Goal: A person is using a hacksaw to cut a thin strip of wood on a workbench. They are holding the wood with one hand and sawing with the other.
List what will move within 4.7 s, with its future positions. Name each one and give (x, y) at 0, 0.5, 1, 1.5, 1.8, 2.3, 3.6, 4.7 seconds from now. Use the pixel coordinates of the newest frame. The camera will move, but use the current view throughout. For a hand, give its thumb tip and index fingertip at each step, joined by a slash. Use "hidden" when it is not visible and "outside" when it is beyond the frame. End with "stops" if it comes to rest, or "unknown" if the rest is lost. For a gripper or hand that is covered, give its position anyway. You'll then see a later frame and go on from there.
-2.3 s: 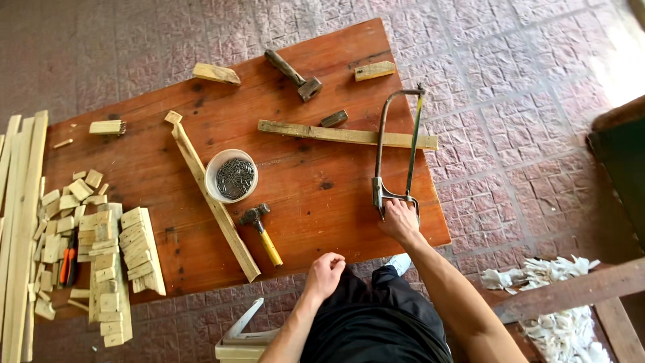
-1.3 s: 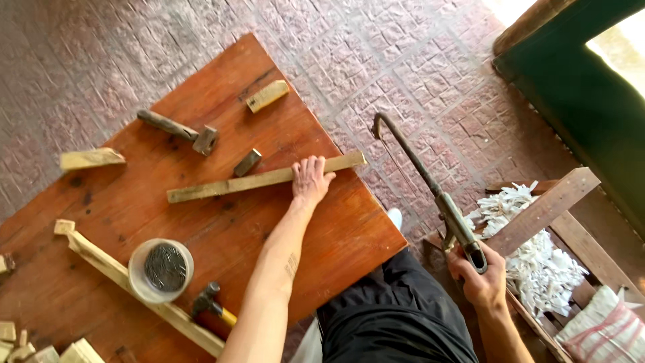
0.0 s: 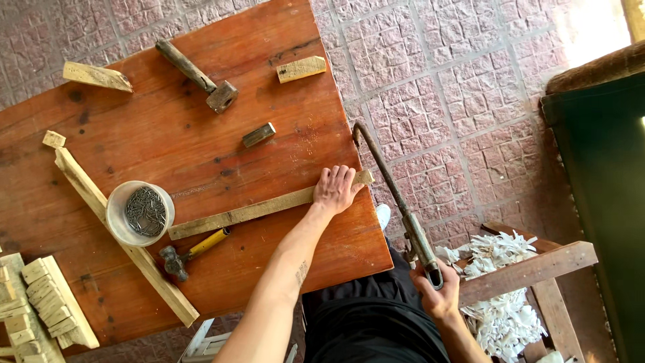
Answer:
metal-framed hacksaw: (398, 202) (390, 196) (381, 189) (384, 181) (387, 193) (368, 155) (384, 189) (370, 155)
right hand: (414, 274)/(420, 279) (403, 270)/(409, 277) (389, 259)/(395, 264) (388, 247)/(393, 254) (397, 262)/(401, 268) (374, 217)/(381, 222) (391, 260)/(398, 265) (375, 219)/(382, 225)

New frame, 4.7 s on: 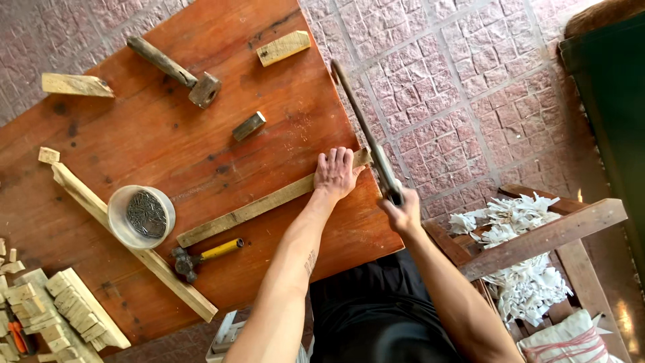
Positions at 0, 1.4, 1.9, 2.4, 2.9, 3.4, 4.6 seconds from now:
metal-framed hacksaw: (368, 134) (375, 135) (383, 159) (388, 163) (384, 164) (371, 141) (382, 162)
right hand: (379, 203)/(387, 208) (381, 204)/(385, 212) (395, 226)/(401, 233) (400, 234)/(405, 239) (396, 233)/(400, 237) (383, 205)/(389, 209) (396, 235)/(402, 241)

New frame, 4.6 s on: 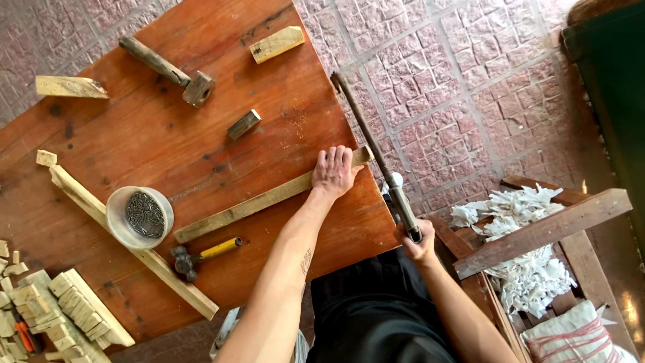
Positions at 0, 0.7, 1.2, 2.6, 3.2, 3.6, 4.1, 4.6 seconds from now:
metal-framed hacksaw: (378, 158) (362, 129) (369, 145) (373, 143) (401, 126) (371, 135) (377, 134) (368, 127)
left hand: (360, 170)/(347, 153) (360, 167)/(343, 154) (359, 165)/(342, 153) (335, 157)/(329, 159) stops
right hand: (394, 233)/(400, 239) (377, 205)/(387, 212) (389, 222)/(396, 228) (388, 217)/(396, 224) (404, 209)/(410, 214) (384, 211)/(394, 218) (387, 212)/(398, 219) (387, 201)/(395, 209)

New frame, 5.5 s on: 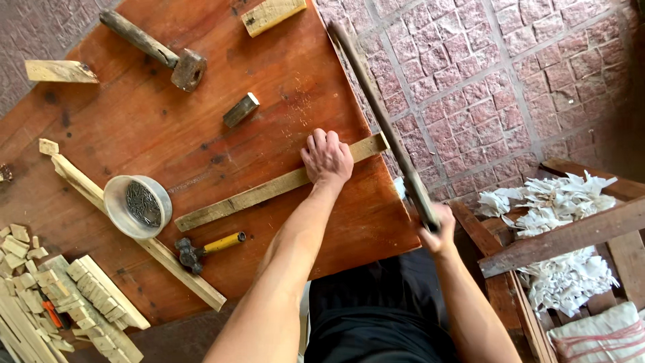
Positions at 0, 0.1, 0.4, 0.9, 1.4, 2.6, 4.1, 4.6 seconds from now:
metal-framed hacksaw: (386, 127) (392, 135) (393, 131) (398, 140) (389, 114) (393, 128) (398, 135) (397, 133)
left hand: (340, 145)/(335, 147) (341, 145)/(337, 149) (340, 142)/(335, 145) (342, 144)/(337, 147) (368, 159)/(356, 139) (378, 153)/(360, 148) stops
right hand: (409, 219)/(417, 226) (409, 228)/(421, 235) (411, 223)/(417, 231) (417, 231)/(424, 238) (399, 205)/(408, 214) (401, 218)/(406, 224) (402, 224)/(408, 231) (406, 230)/(411, 239)

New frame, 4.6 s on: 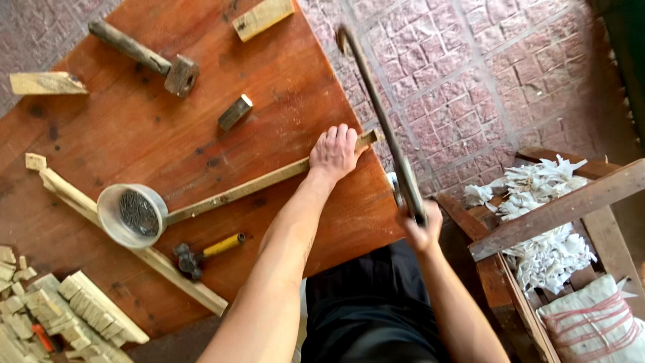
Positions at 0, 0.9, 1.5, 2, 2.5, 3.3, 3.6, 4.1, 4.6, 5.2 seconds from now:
metal-framed hacksaw: (385, 126) (375, 98) (392, 137) (394, 140) (396, 136) (385, 127) (380, 106) (385, 130) (384, 121) (379, 109)
right hand: (399, 215)/(404, 224) (383, 185)/(390, 193) (407, 226)/(414, 234) (403, 228)/(413, 237) (408, 227)/(411, 234) (398, 214)/(404, 219) (391, 192)/(396, 198) (400, 218)/(406, 225) (400, 207)/(406, 213) (397, 198)/(400, 207)

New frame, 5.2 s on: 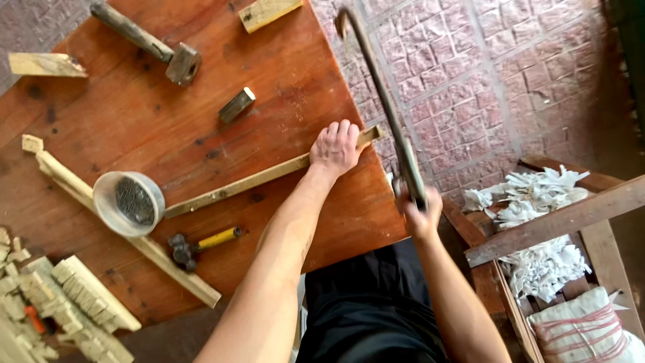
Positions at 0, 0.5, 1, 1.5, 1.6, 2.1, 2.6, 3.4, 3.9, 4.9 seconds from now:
metal-framed hacksaw: (387, 110) (395, 122) (401, 141) (395, 142) (400, 136) (389, 109) (396, 140) (375, 87) (393, 127) (385, 101)
right hand: (400, 201)/(402, 211) (397, 212)/(403, 220) (408, 229)/(419, 238) (403, 231)/(412, 239) (409, 228)/(419, 236) (404, 199)/(408, 211) (414, 228)/(422, 236) (388, 178)/(393, 184) (408, 217)/(411, 225) (400, 194)/(403, 199)

